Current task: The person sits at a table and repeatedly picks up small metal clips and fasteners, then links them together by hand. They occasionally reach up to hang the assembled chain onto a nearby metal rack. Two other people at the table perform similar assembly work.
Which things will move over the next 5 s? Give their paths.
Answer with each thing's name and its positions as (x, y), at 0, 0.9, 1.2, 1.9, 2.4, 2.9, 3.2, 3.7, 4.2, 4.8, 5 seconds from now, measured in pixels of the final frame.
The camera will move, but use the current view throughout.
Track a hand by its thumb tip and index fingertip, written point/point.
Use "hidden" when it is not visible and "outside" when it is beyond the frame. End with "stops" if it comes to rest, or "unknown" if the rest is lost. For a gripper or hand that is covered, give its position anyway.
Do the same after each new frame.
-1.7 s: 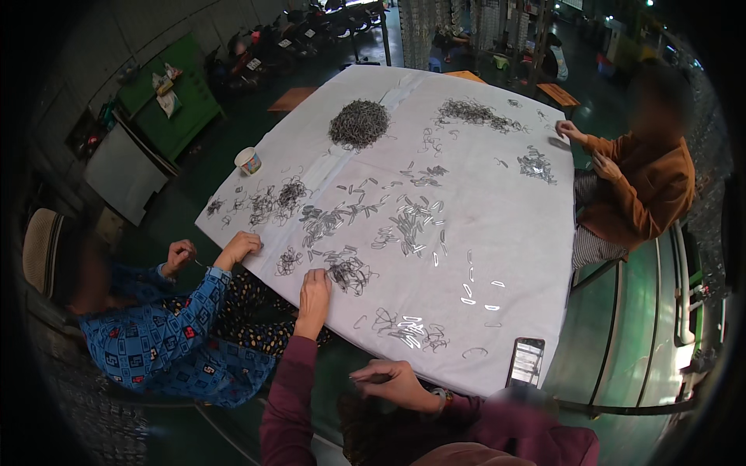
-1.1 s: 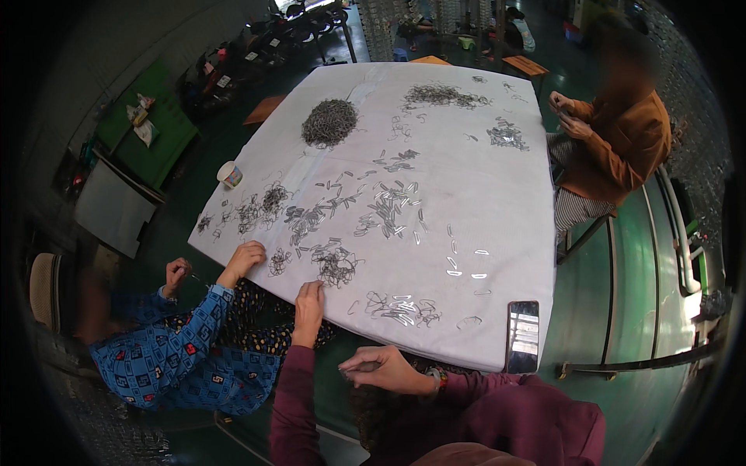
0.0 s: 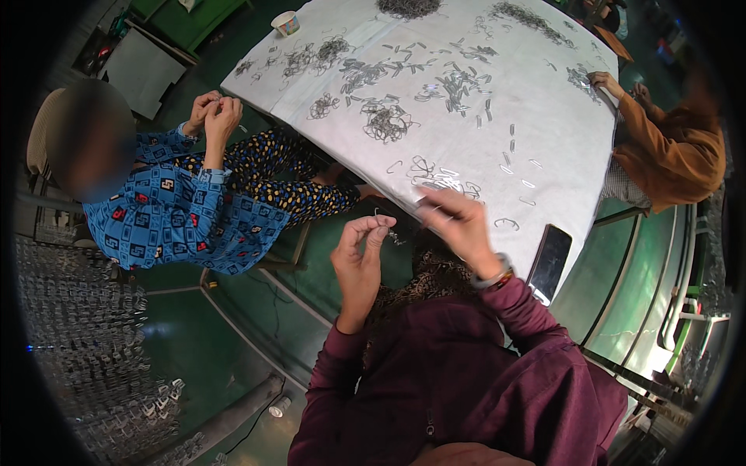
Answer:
chain of linked metal clips and hooks: (390, 232) (396, 215) (394, 212) (399, 219) (399, 219) (400, 234) (403, 234) (393, 214) (391, 214) (396, 222) (398, 225)
flat silver metal clip: (506, 170) (398, 202) (395, 199) hidden hidden hidden hidden hidden hidden hidden hidden
flat silver metal clip: (506, 158) (506, 158) (506, 158) (506, 158) (506, 158) (506, 158) (512, 151) (396, 200) hidden hidden hidden
left hand: (382, 227)/(379, 224) (391, 221)/(385, 217) (385, 217)/(382, 205) (352, 123)/(352, 116) (388, 212)/(387, 204) (384, 224)/(382, 219) (392, 228)/(391, 222) (387, 221)/(382, 214) (351, 150)/(351, 151) (345, 148)/(345, 147) (353, 166)/(355, 163)
right hand: (427, 210)/(421, 192) (406, 207)/(396, 190) (403, 206)/(397, 189) (401, 222)/(393, 210) (402, 219)/(399, 205) (451, 177)/(447, 163) (512, 157)/(510, 157) (402, 202)/(394, 187) (397, 214)/(390, 203) (398, 227)/(390, 211) (401, 231)/(394, 217)

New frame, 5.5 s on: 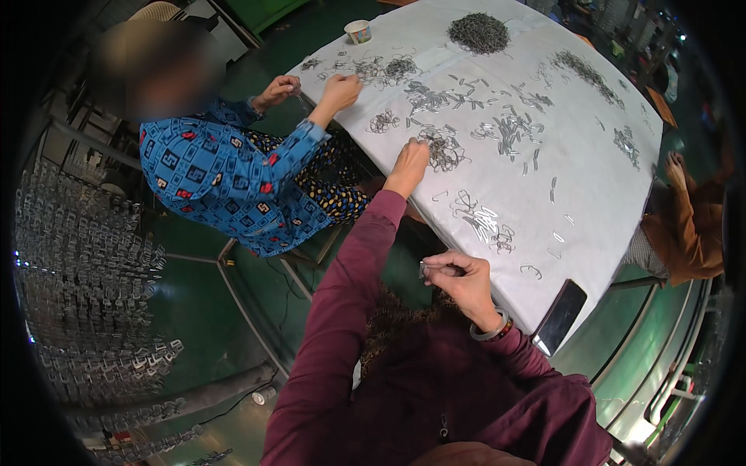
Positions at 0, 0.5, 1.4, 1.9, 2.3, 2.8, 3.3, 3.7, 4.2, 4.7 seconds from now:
chain of linked metal clips and hooks: (425, 271) (426, 259) (428, 245) (433, 248) (425, 263) (420, 254) (409, 249) (416, 242) (429, 246) (434, 250)
flat silver metal clip: (558, 238) (558, 238) (558, 238) (549, 228) (540, 219) (424, 241) hidden hidden hidden hidden
small wire hook: (422, 142) (414, 164) (423, 235) hidden hidden hidden hidden hidden hidden hidden
small wire hook: hidden hidden hidden hidden hidden hidden (401, 164) (399, 165) (423, 240) hidden
left hand: (421, 153)/(420, 149) (412, 160)/(408, 162) (421, 243)/(418, 239) (403, 236)/(408, 233) (399, 241)/(400, 240) (413, 258)/(411, 252) (402, 163)/(397, 162) (393, 170)/(394, 170) (421, 246)/(421, 243) (417, 240)/(418, 236)
right hand: (430, 272)/(426, 261) (429, 260)/(425, 249) (432, 248)/(429, 235) (543, 229)/(541, 220) (533, 224)/(533, 215) (428, 249)/(426, 232) (413, 258)/(408, 244) (417, 250)/(413, 236) (434, 251)/(429, 236) (484, 233)/(481, 214)

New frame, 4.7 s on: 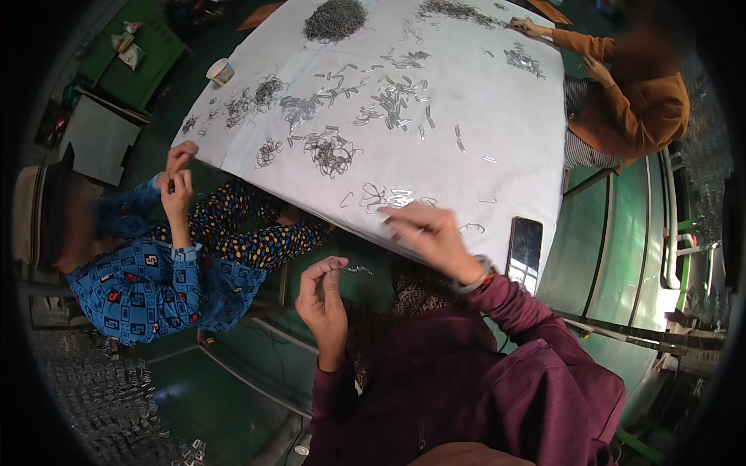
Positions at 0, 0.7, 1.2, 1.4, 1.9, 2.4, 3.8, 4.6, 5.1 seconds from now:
chain of linked metal clips and hooks: (356, 269) (359, 254) (350, 256) (348, 260) (348, 263) (339, 259) (342, 265) (327, 254) (324, 248)
flat silver metal clip: (490, 160) (397, 203) (347, 247) hidden hidden hidden hidden hidden hidden
flat silver metal clip: (487, 199) (487, 199) (487, 199) (487, 199) hidden hidden (350, 228) hidden hidden
small wire hook: hidden hidden hidden hidden (324, 155) (316, 192) hidden hidden hidden
left hand: (334, 268)/(334, 263) (346, 260)/(346, 257) (345, 266)/(342, 262) (323, 245)/(321, 234) (316, 168)/(317, 163) (313, 197)/(313, 195) (330, 263)/(328, 259) (314, 175)/(311, 175) (310, 154)/(305, 149)
right hand: (400, 227)/(389, 209) (407, 202)/(395, 191) (355, 252)/(346, 243) (352, 259)/(344, 250) (350, 262)/(341, 254) (348, 257)/(337, 250) (369, 212)/(354, 198) (338, 245)/(324, 236) (323, 210)/(315, 196)

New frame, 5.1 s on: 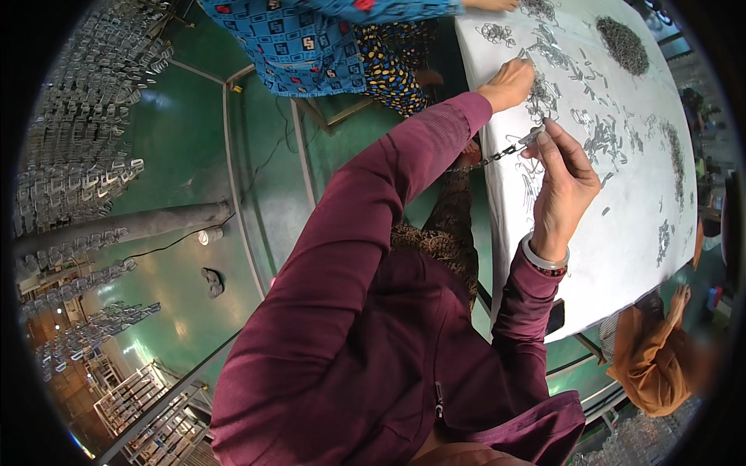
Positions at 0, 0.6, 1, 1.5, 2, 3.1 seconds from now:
chain of linked metal clips and hooks: (499, 155) (497, 136) (465, 89) hidden hidden hidden
small wire hook: (528, 61) (522, 117) hidden hidden hidden hidden
left hand: (527, 80)/(527, 72) (510, 114)/(512, 109) (443, 108)/(437, 99) unknown
right hand: (542, 140)/(546, 123) (520, 125)/(523, 112) (471, 89)/(473, 68) outside outside outside

